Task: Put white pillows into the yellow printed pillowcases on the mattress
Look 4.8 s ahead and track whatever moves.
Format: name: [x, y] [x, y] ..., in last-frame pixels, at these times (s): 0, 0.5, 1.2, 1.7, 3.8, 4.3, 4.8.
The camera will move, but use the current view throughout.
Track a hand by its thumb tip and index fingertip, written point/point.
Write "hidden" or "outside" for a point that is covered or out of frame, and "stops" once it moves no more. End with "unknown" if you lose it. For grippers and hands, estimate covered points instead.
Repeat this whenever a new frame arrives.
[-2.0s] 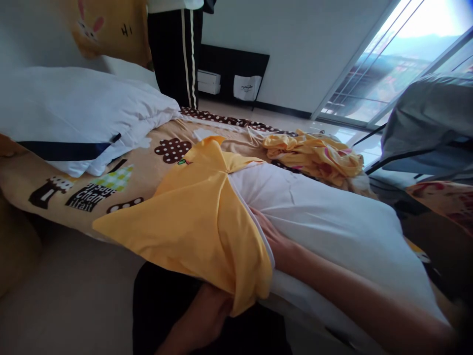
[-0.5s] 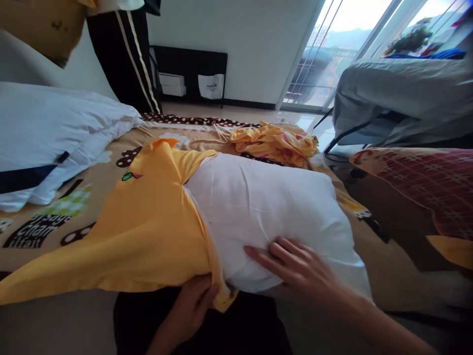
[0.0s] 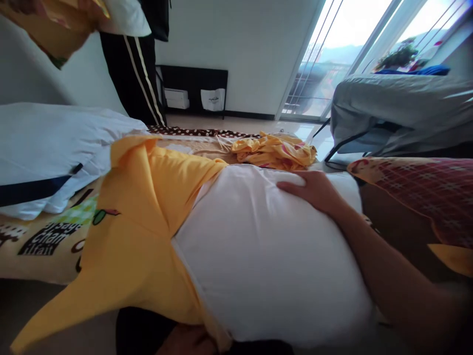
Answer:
white pillow with navy stripe: [270, 251] [334, 197] [269, 217] [264, 220] [268, 223] [294, 228] [288, 227]
yellow rabbit-print pillowcase: [137, 237] [123, 168] [23, 200] [37, 214] [189, 180] [205, 193] [201, 183]
left hand: [211, 252]/[217, 239] [103, 54]/[131, 84] [188, 175]/[179, 168] [189, 191]/[192, 176] unknown

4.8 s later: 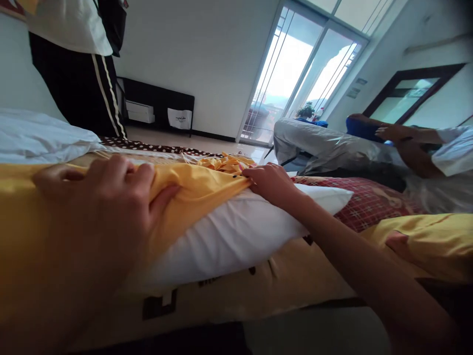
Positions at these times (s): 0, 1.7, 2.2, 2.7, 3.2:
white pillow with navy stripe: [236, 235] [227, 244] [223, 246] [265, 166] [212, 218]
yellow rabbit-print pillowcase: [163, 202] [115, 214] [116, 211] [162, 136] hidden
left hand: [179, 187]/[172, 177] [201, 191]/[201, 194] [199, 191]/[199, 192] [227, 125]/[229, 122] unknown
right hand: [247, 183]/[244, 184] [255, 204]/[258, 200] [247, 208]/[245, 210] unknown

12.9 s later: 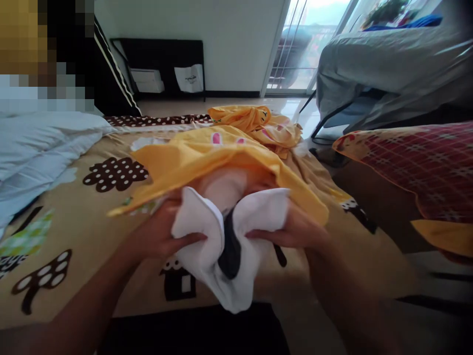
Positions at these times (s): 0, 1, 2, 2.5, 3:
white pillow with navy stripe: [229, 232] [234, 269] [242, 273] [239, 260] [245, 246]
yellow rabbit-print pillowcase: [222, 163] [222, 163] [218, 190] [211, 192] [211, 183]
left hand: [205, 239]/[197, 239] [238, 234]/[233, 239] [247, 240]/[237, 253] [220, 232]/[232, 239] [205, 222]/[216, 207]
right hand: [249, 238]/[244, 220] [247, 227]/[250, 240] [228, 353]/[255, 285] [228, 309]/[226, 279] [234, 289]/[233, 267]

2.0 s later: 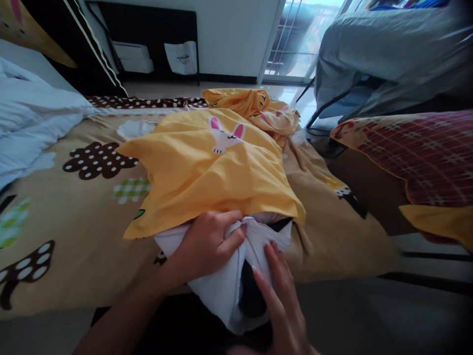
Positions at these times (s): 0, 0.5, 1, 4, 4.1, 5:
white pillow with navy stripe: [236, 258] [227, 252] [230, 239] [251, 234] [259, 240] [264, 243]
yellow rabbit-print pillowcase: [218, 173] [211, 174] [210, 165] [200, 158] [207, 158] [208, 168]
left hand: [248, 226]/[237, 239] [220, 218]/[233, 225] [203, 208]/[215, 192] [214, 180]/[210, 188] [214, 178]/[212, 191] [222, 216]/[233, 211]
right hand: [228, 337]/[258, 271] [228, 295]/[227, 266] [234, 275]/[233, 253] [247, 189]/[268, 200] [254, 199]/[273, 209] [244, 185]/[257, 186]

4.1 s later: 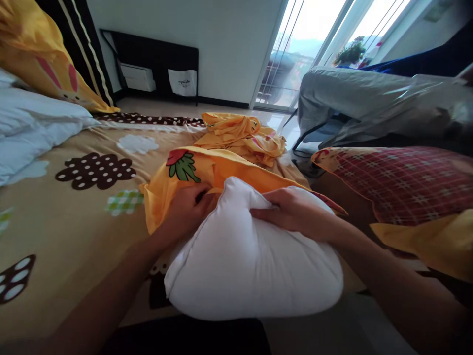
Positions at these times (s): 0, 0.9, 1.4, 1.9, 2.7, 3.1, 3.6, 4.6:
white pillow with navy stripe: [251, 251] [256, 255] [256, 260] [254, 256] [249, 244] [251, 241] [255, 240] [258, 238]
yellow rabbit-print pillowcase: [207, 176] [208, 185] [211, 194] [209, 191] [204, 190] [206, 187] [208, 185] [212, 181]
left hand: [213, 193]/[210, 205] [219, 229]/[230, 224] [205, 260]/[213, 235] [196, 256]/[192, 237] [196, 234]/[188, 253] [177, 264]/[184, 237] [185, 239]/[182, 249] [209, 215]/[217, 229]
right hand: [247, 213]/[264, 223] [239, 201]/[249, 202] [254, 204]/[257, 213] [259, 201]/[264, 212] [250, 191]/[255, 200] [255, 186]/[258, 196] [258, 190]/[262, 200] [267, 192]/[274, 203]

